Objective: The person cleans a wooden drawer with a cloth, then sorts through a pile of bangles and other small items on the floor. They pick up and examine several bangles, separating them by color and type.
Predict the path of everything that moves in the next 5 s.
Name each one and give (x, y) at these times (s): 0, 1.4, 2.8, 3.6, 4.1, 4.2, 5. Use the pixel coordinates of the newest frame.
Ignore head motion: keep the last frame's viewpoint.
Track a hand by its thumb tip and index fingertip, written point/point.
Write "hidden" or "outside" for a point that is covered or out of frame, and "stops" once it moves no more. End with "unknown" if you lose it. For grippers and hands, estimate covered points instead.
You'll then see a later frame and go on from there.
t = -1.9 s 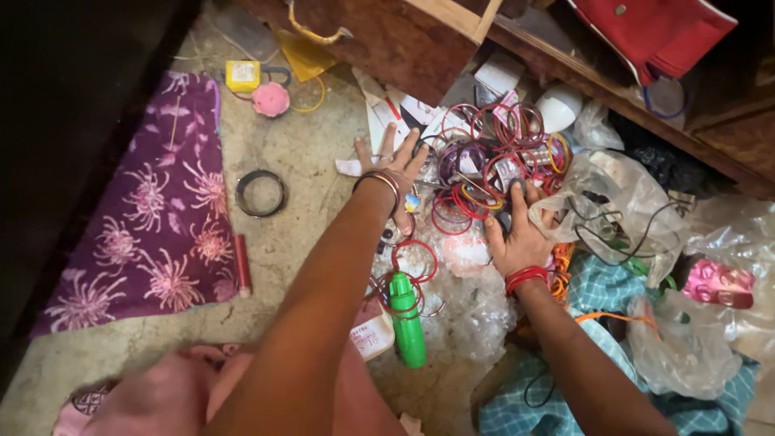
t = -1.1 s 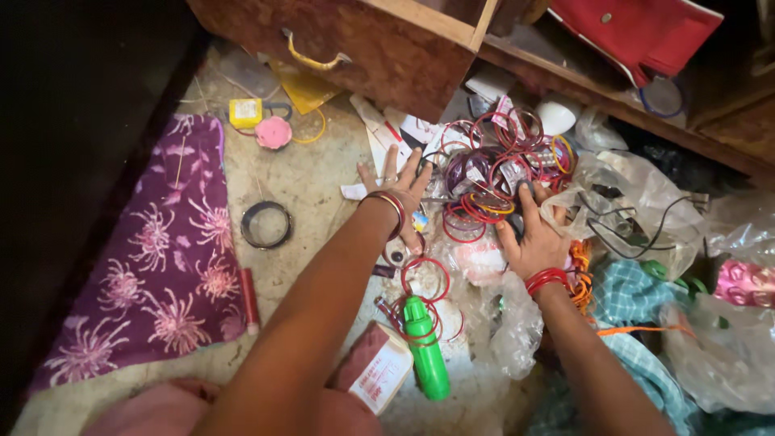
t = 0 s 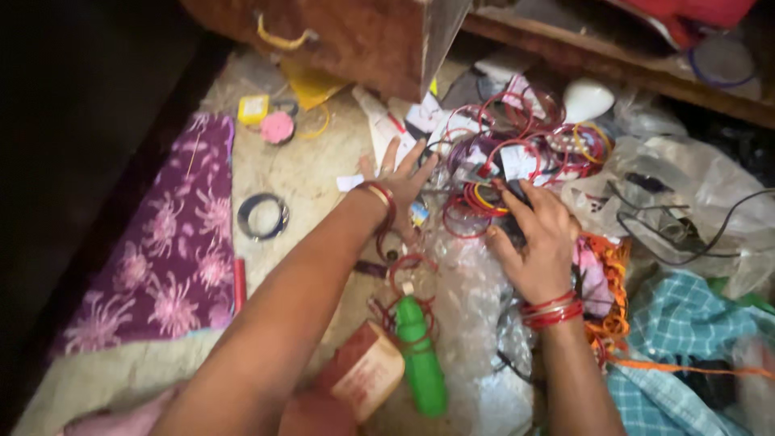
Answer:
purple bangles: (470, 161) (515, 210) (541, 212) (600, 197) (624, 202) (623, 202) (601, 190)
yellow capsule blister pack: hidden hidden (527, 179) hidden hidden hidden (542, 166)
left hand: (410, 253)/(435, 157) (511, 198)/(506, 156) (517, 213)/(530, 162) (549, 207)/(581, 160) (560, 201)/(575, 160) (558, 200)/(572, 159) (512, 200)/(540, 138)
right hand: (493, 233)/(509, 196) (534, 220)/(541, 193) (519, 228)/(529, 201) (542, 216)/(548, 198) (552, 212)/(561, 198) (551, 211)/(557, 198) (538, 208)/(545, 193)

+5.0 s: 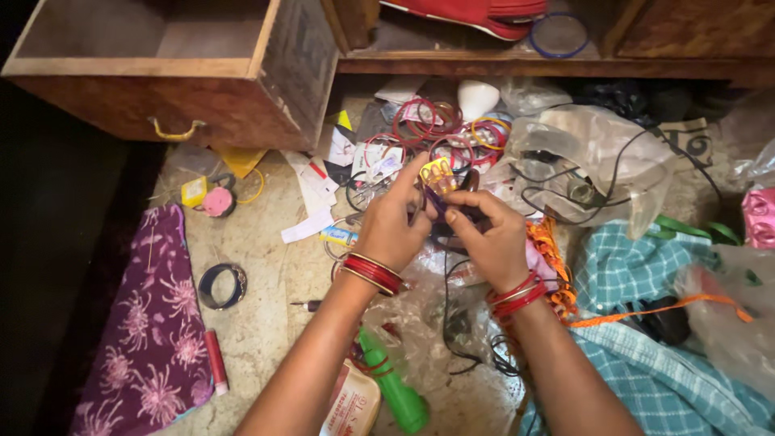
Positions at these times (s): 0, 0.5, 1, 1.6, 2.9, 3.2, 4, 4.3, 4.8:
purple bangles: (436, 200) (412, 221) (412, 221) (412, 221) (402, 267) (401, 274) stops
yellow capsule blister pack: (438, 176) (433, 173) (440, 174) hidden hidden (384, 196) (381, 186) (380, 183) (369, 195)
small silver pill strip: hidden hidden hidden (415, 171) (386, 195) hidden hidden hidden (405, 213)
left hand: (423, 216)/(421, 154) (383, 196)/(375, 154) (437, 190)/(428, 165) (400, 174)/(405, 176) (410, 274)/(399, 250) (400, 262)/(389, 252) (405, 180)/(413, 170) (392, 205)/(389, 209) (389, 220)/(393, 217)
right hand: (450, 214)/(451, 198) (471, 208)/(483, 172) (497, 190)/(502, 177) (494, 189)/(496, 178) (486, 195)/(494, 176) stops

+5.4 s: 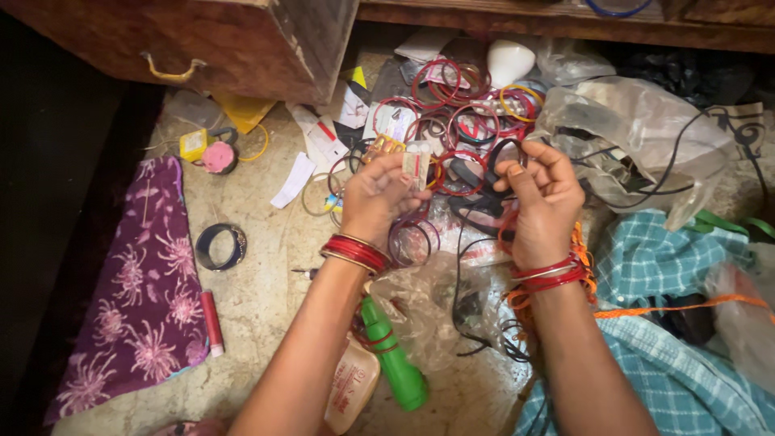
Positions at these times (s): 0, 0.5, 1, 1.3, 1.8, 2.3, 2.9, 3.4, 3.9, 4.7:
small silver pill strip: (417, 168) (386, 195) (382, 204) (378, 204) (408, 186) (432, 185) (440, 190) (454, 193) (458, 196) (281, 172)
left hand: (404, 179)/(408, 163) (347, 152)/(419, 144) (359, 155)/(409, 162) (339, 176)/(372, 178) (407, 200)/(402, 166) (420, 205)/(420, 159) (428, 207)/(429, 161) (436, 204)/(434, 159) (440, 207)/(437, 161) (346, 179)/(324, 144)

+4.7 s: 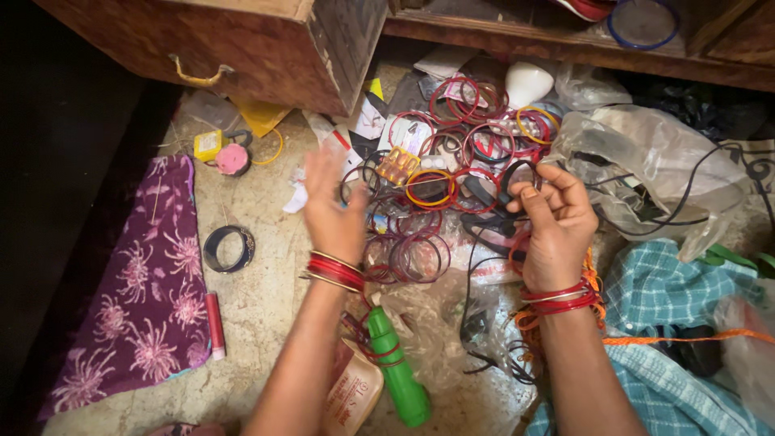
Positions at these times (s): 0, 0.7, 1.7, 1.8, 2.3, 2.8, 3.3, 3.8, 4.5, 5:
purple bangles: (419, 258) (419, 258) (419, 258) (419, 258) (419, 258) (419, 258) (437, 239) (441, 212) (450, 190) (465, 201)
bunch of red bangles: (432, 191) (440, 192) (487, 182) (491, 180) (496, 164) (499, 174) stops
yellow bangle: (430, 188) (433, 189) (472, 166) (473, 167) (459, 163) (442, 158) stops
left hand: (365, 187)/(346, 151) (438, 211)/(431, 203) (472, 182)/(467, 162) (473, 184)/(467, 160) (449, 174)/(450, 144) (414, 240)/(436, 212) (419, 216)/(420, 211) (426, 210)/(424, 199) (446, 194)/(439, 160) (443, 194)/(425, 148)
right hand: (528, 187)/(538, 169) (526, 187)/(537, 171) (482, 203)/(497, 184) (480, 201)/(497, 186) (497, 195)/(501, 189) (495, 198)/(501, 196) (497, 197)/(504, 197) (497, 197)/(502, 197) (496, 198)/(502, 198) (491, 202)/(501, 199)

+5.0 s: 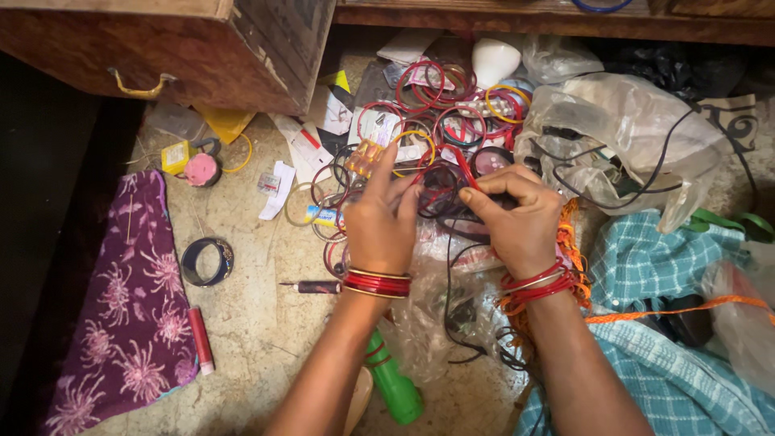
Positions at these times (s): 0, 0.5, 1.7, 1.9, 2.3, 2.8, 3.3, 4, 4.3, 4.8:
bunch of red bangles: (464, 168) (442, 180) (429, 196) (451, 181) (460, 164) stops
yellow bangle: (412, 153) (412, 153) (412, 153) (412, 153) (407, 151) (396, 142) (417, 154) (393, 154) (404, 169) (392, 159)
left hand: (414, 189)/(390, 144) (423, 177)/(427, 155) (429, 186)/(419, 152) (418, 180)/(410, 153) (404, 171)/(408, 153) (386, 162)/(384, 140) (396, 163)/(398, 149) (371, 166)/(376, 150) (391, 192)/(399, 184) (369, 160)/(366, 158)
right hand: (465, 193)/(475, 189) (455, 200)/(461, 192) (444, 223)/(446, 192) (457, 202)/(468, 182) (462, 193)/(476, 177) (463, 191)/(477, 177) (466, 191)/(476, 175) stops

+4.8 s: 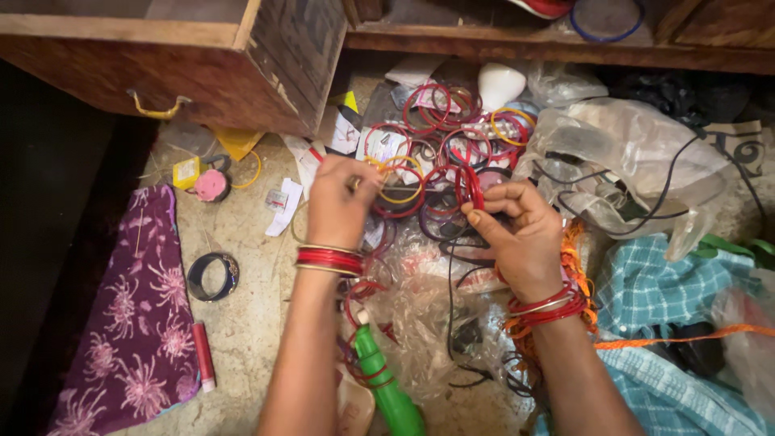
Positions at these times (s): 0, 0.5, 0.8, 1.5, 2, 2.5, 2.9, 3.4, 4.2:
bunch of red bangles: (469, 188) (469, 188) (470, 188) (514, 173) (515, 173) (512, 172) (508, 174) (490, 185) (479, 172)
thin red bangle: (398, 194) (427, 196) (448, 196) (490, 186) (494, 186) (496, 185) (493, 187) hidden hidden
left hand: (376, 183)/(374, 181) (401, 183)/(403, 183) (423, 188)/(423, 189) (427, 198)/(431, 188) (435, 178)/(440, 163) (427, 174)/(425, 153) (440, 169)/(424, 142) (479, 175)/(470, 152) (482, 184)/(468, 159)
right hand: (475, 215)/(484, 199) (478, 208)/(488, 186) (485, 206)/(497, 179) (513, 193)/(528, 178) (513, 192)/(530, 179) (508, 192)/(523, 179) (504, 193)/(520, 178) (481, 202)/(494, 180) (476, 200)/(491, 171)

